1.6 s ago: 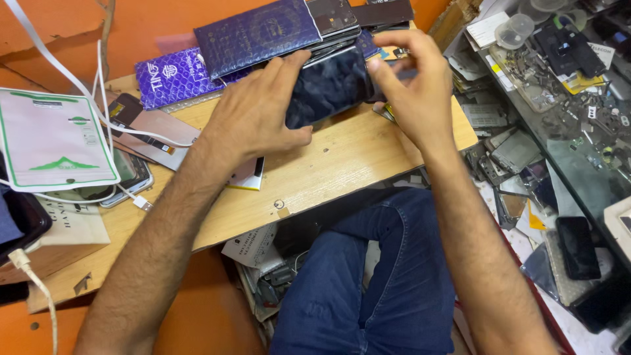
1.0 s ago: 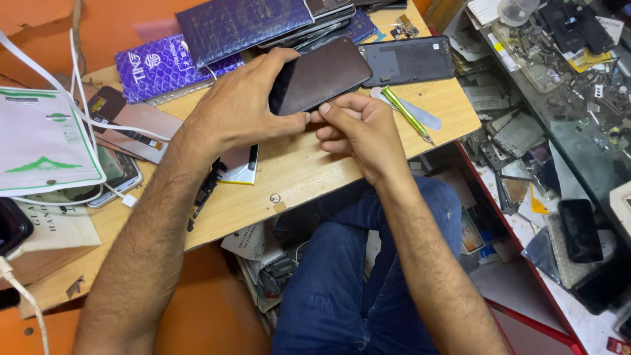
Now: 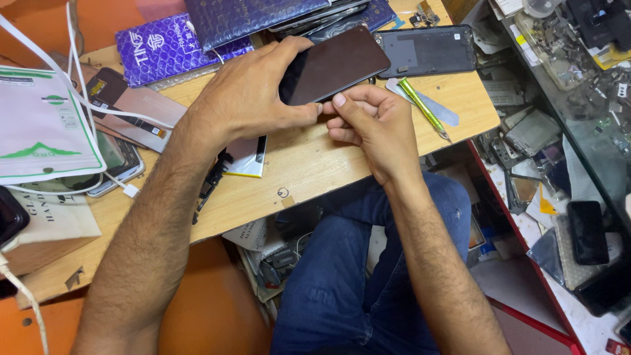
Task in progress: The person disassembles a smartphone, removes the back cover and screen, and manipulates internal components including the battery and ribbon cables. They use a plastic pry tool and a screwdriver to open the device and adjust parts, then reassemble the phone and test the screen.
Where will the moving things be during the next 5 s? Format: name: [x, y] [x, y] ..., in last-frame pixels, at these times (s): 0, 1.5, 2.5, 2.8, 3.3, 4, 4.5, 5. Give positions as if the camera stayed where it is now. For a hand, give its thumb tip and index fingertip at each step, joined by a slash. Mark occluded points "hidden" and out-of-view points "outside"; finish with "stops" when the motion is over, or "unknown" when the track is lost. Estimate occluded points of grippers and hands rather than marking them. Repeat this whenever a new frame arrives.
right hand: [341, 96]/[333, 99] [342, 100]/[337, 101] [340, 103]/[335, 105] [341, 103]/[337, 107] [341, 103]/[335, 107] [342, 103]/[335, 105] [395, 80]/[390, 63] [387, 77]/[362, 51]

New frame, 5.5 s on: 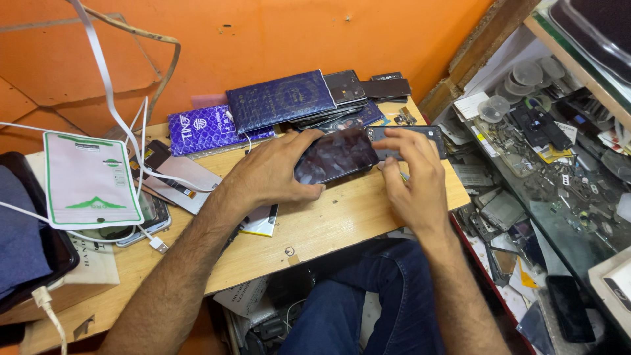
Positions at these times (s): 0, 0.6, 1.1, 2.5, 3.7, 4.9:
black smartphone with open back: [331, 158] [336, 167] [338, 168] [340, 199] stops
left hand: [315, 190]/[317, 135] [318, 202]/[327, 137] [320, 191]/[331, 146] [325, 233]/[309, 174] [321, 191]/[303, 177] [298, 208]/[294, 205]
right hand: [389, 159]/[377, 144] [347, 192]/[341, 136] [355, 176]/[351, 141] [369, 212]/[368, 203] [375, 217]/[384, 198] [393, 176]/[398, 175]

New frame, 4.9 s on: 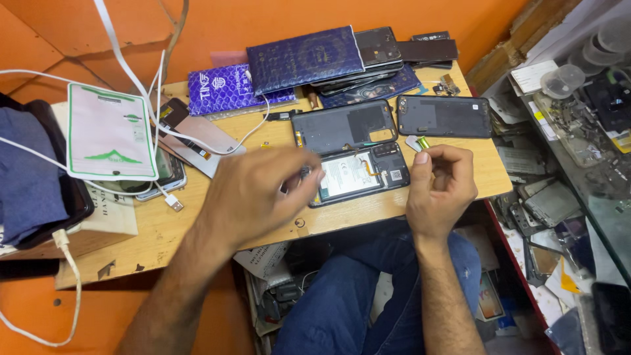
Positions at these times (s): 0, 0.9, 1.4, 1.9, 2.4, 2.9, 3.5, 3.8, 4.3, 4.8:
left hand: [313, 178]/[310, 174] [311, 220]/[306, 212] [282, 194]/[280, 192] [289, 180]/[271, 182] [316, 193]/[314, 190] [303, 199]/[306, 192] [297, 172]/[288, 170] [289, 166]/[300, 170] [260, 154]/[302, 179] [245, 148]/[303, 178]
right hand: [424, 153]/[430, 152] [451, 164]/[456, 171] [385, 169]/[390, 165] [379, 162]/[385, 157] [421, 169]/[426, 167] [411, 171]/[417, 168] [394, 165]/[400, 160] [390, 167]/[396, 161] [353, 200]/[378, 162] [352, 203]/[378, 166]

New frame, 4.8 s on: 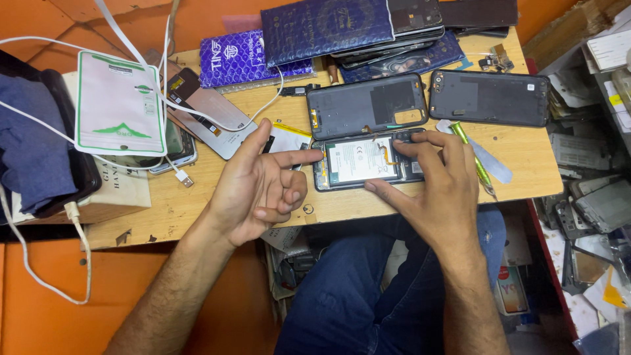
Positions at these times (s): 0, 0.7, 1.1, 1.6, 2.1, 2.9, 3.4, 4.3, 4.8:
green screwdriver: [474, 161] [474, 161] [474, 161] [474, 161] [474, 161] [506, 122] [447, 54] stops
flat metal pry tool: [480, 156] [480, 156] [480, 156] [480, 156] [480, 156] [480, 156] [480, 156] [543, 197] [384, 173]
left hand: [260, 122]/[321, 156] [295, 163]/[301, 160] [322, 170]/[310, 150] [315, 155]/[311, 150] [323, 153]/[310, 148] [326, 158]/[316, 151] [330, 156]/[317, 152] [338, 157]/[326, 151] [337, 157]/[325, 151]
right hand: [371, 186]/[402, 148] [370, 186]/[403, 149] [369, 185]/[402, 148] [371, 185]/[403, 148] [373, 185]/[401, 149] [512, 126]/[519, 115] [462, 56]/[460, 43] [520, 221]/[556, 199] [366, 177]/[385, 160]

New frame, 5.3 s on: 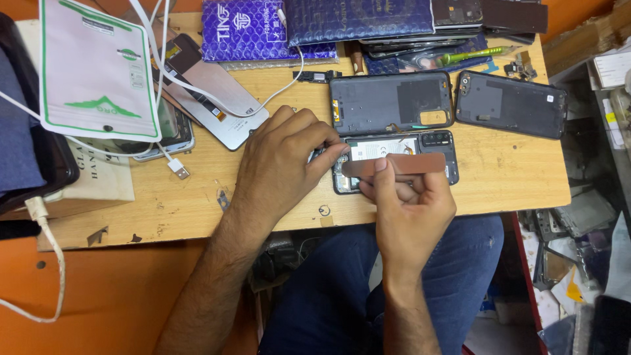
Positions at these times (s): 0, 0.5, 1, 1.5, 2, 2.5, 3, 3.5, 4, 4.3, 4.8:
flat metal pry tool: [393, 165] [392, 162] [392, 168] [391, 166] [389, 167] [384, 198] [363, 204] [356, 199] [363, 206] [467, 141] [485, 172]
left hand: [346, 155]/[331, 146] [342, 199]/[328, 149] [341, 208]/[328, 148] [341, 210]/[329, 149] [339, 210]/[324, 151] [340, 210]/[325, 150] [338, 210]/[326, 151] [339, 207]/[329, 148] [340, 209]/[332, 148] [335, 189]/[329, 145] [332, 176]/[320, 136]
right hand: [383, 161]/[392, 155] [385, 154]/[412, 149] [384, 161]/[411, 156] [384, 159]/[410, 152] [381, 158]/[412, 150] [375, 194]/[386, 187] [354, 209]/[365, 190] [349, 205]/[360, 195] [357, 209]/[363, 198] [471, 170]/[474, 152] [483, 192]/[482, 166]

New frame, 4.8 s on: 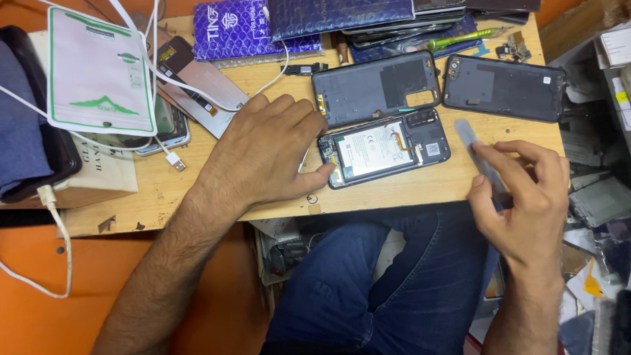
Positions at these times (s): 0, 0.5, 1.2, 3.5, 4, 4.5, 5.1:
small charging port circuit board: [329, 161] [325, 156] [186, 184] hidden hidden [188, 181] [188, 181]
small translucent bag with spare part: hidden hidden hidden hidden [539, 348] [424, 197] [389, 150]
left hand: [327, 167]/[315, 129] [327, 164]/[307, 126] [201, 197]/[173, 169] unknown
right hand: [484, 180]/[482, 153] [396, 174]/[393, 157] [407, 173]/[406, 163] outside [535, 344]/[542, 336] [433, 207]/[443, 171] [414, 169]/[433, 109]

